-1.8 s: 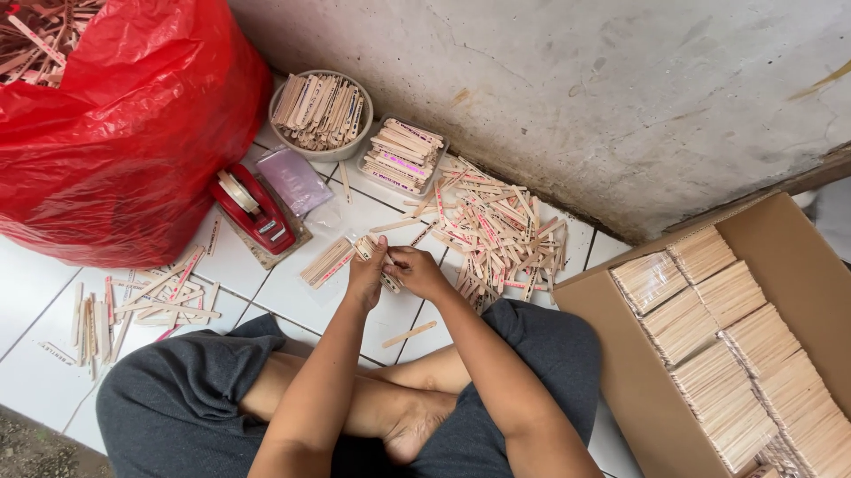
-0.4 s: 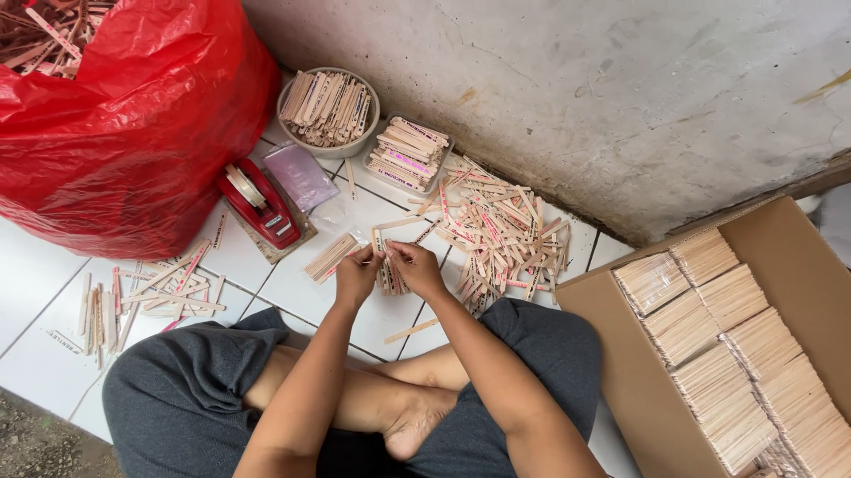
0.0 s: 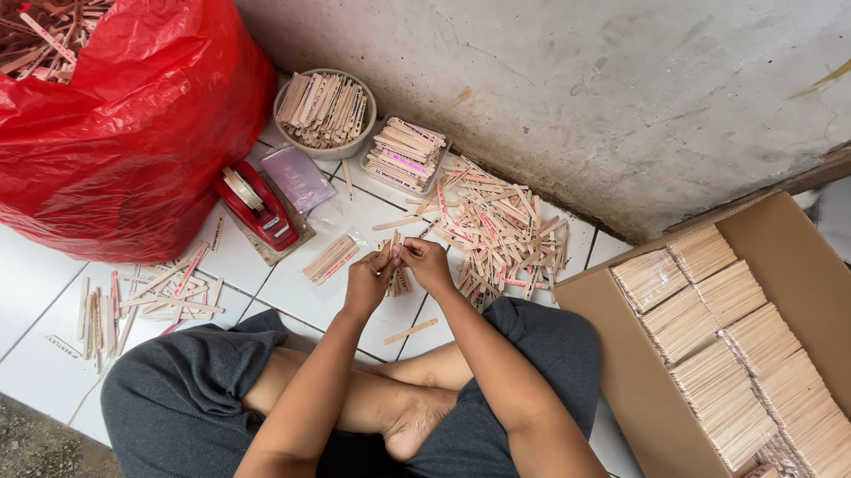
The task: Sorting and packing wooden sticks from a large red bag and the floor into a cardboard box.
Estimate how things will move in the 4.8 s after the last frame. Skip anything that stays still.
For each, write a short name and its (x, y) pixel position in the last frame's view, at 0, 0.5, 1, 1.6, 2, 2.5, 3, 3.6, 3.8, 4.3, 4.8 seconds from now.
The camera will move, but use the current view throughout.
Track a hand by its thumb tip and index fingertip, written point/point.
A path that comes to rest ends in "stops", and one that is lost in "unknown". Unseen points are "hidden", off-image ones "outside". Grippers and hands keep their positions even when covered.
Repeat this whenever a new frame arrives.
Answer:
bunch of wooden sticks: (394, 252) (394, 249) (395, 253) (398, 253) (400, 255) (400, 261) (389, 263) (370, 260) (365, 257) (387, 255) (388, 252)
left hand: (396, 263)/(395, 243) (397, 263)/(391, 245) (401, 265)/(392, 246) (400, 266)/(394, 246) (401, 267)/(393, 246) (403, 266)/(401, 251) (390, 256)/(392, 246) (368, 246)/(372, 249) (367, 247)/(366, 249) (384, 251)/(386, 253) (383, 247)/(385, 249)
right hand: (397, 247)/(395, 249) (398, 243)/(399, 243) (395, 248)/(399, 245) (395, 249)/(400, 245) (397, 250)/(399, 243) (396, 254)/(400, 242) (384, 305)/(392, 220) (379, 290)/(401, 225) (385, 272)/(398, 264) (390, 262)/(393, 258) (395, 255)/(393, 249)

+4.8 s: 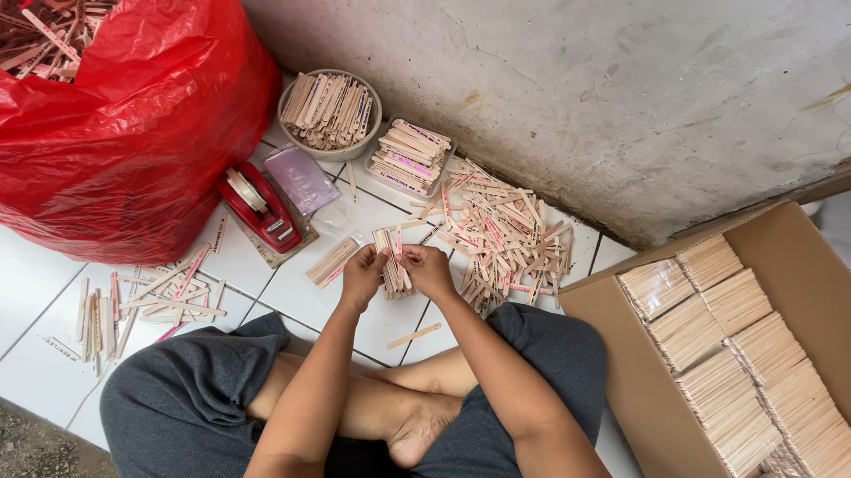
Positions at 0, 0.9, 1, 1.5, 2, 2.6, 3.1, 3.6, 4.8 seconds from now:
bunch of wooden sticks: (391, 255) (385, 253) (384, 254) (383, 256) (394, 262) (404, 264) (399, 266) (353, 253) (382, 247)
left hand: (386, 250)/(388, 252) (384, 249)/(383, 246) (383, 249)/(383, 247) (385, 247)/(385, 246) (400, 262)/(399, 257) (410, 269)/(406, 263) (407, 264)/(410, 270) (351, 242)/(363, 256) (390, 240)/(386, 250)
right hand: (398, 259)/(396, 252) (399, 256)/(398, 254) (395, 258)/(397, 252) (390, 255)/(384, 243) (393, 247)/(397, 227) (396, 249)/(402, 234) (397, 245)/(398, 233) (388, 268)/(399, 256) (392, 249)/(394, 241)

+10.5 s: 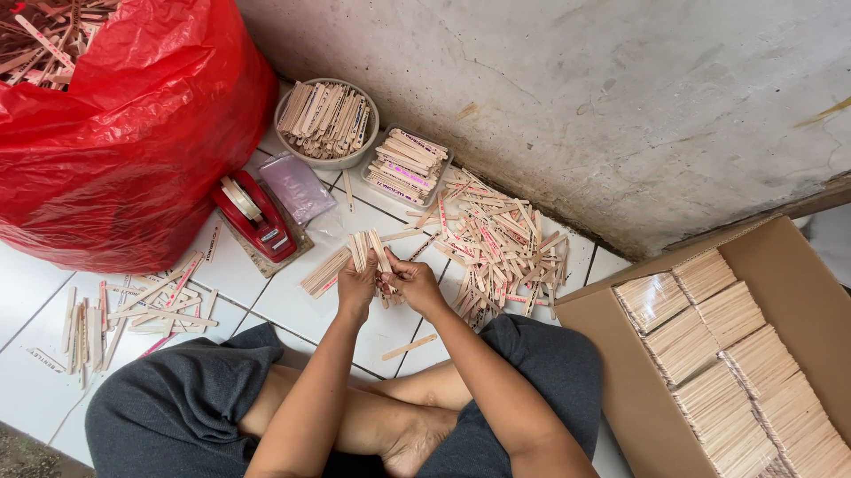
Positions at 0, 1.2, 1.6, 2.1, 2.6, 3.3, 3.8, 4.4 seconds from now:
bunch of wooden sticks: (370, 255) (394, 276) (397, 274) (372, 256) (373, 256) (375, 256) (376, 255) (402, 234)
small clear plastic bag with sticks: (324, 272) (324, 272) (324, 272) (324, 272) (324, 272) (324, 272) (324, 272) (332, 257)
left hand: (376, 247)/(379, 262) (407, 271)/(406, 279) (401, 261)/(408, 274) (372, 248)/(386, 250) (376, 245)/(387, 248) (372, 245)/(385, 251) (365, 242)/(368, 252) (329, 270)/(323, 263)
right hand: (383, 275)/(385, 251) (396, 257)/(397, 239) (395, 249)/(397, 233) (381, 286)/(386, 263) (376, 290)/(384, 259) (372, 278)/(381, 237) (372, 277)/(380, 244) (396, 255)/(409, 223)

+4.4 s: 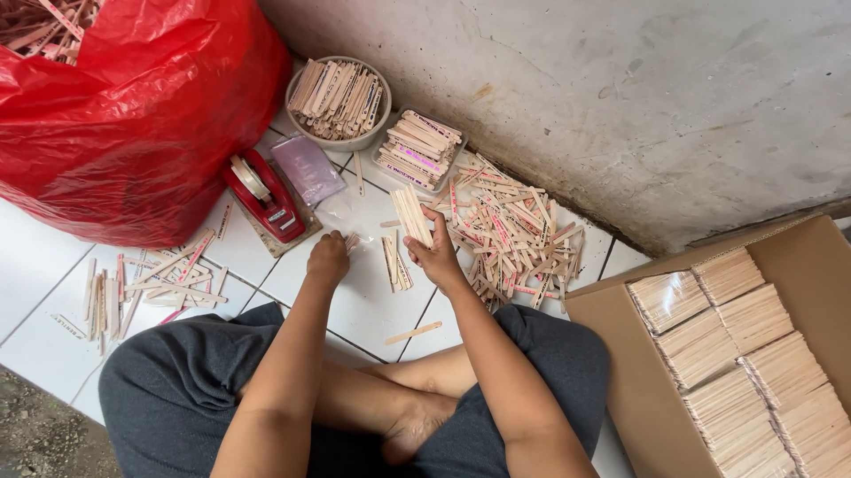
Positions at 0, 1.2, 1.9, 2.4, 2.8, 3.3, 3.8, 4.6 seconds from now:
bunch of wooden sticks: (412, 218) (378, 274) (386, 268) (393, 255) (386, 259) (382, 256) (380, 261) (393, 249)
small clear plastic bag with sticks: (343, 239) (332, 233) (332, 233) (333, 231) (318, 228) (323, 229) (324, 229) (368, 238)
left hand: (341, 252)/(336, 245) (328, 210)/(325, 215) (314, 207)/(327, 218) (323, 206)/(337, 218) (303, 212)/(320, 217) (313, 211)/(326, 218) (310, 212)/(321, 216) (391, 235)/(382, 234)
right hand: (405, 239)/(420, 206) (386, 302)/(382, 265) (393, 293)/(386, 255) (395, 281)/(393, 241) (386, 285)/(389, 250) (383, 283)/(387, 244) (379, 285)/(388, 252) (392, 280)/(407, 226)

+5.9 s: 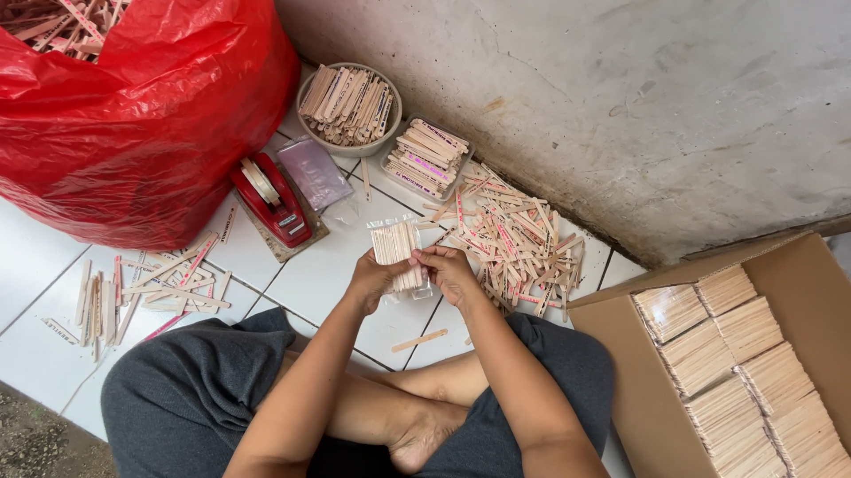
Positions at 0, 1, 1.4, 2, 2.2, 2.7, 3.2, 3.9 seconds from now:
small clear plastic bag with sticks: (398, 256) (364, 245) (340, 237) stops
few plain wooden sticks: (401, 262) (401, 262) (398, 255) (400, 258) (400, 258) (384, 272) (381, 274) (391, 268)
left hand: (414, 263)/(398, 252) (387, 255)/(366, 242) (361, 244)/(335, 236) (361, 240)/(336, 236) (361, 240)/(336, 236) (360, 239)/(335, 236) stops
right hand: (415, 252)/(417, 254) (413, 245)/(408, 250) (400, 274)/(407, 263) (413, 273)/(416, 268) (414, 273)/(417, 267) (389, 287)/(396, 277) (397, 285)/(395, 281) (406, 277)/(406, 271)

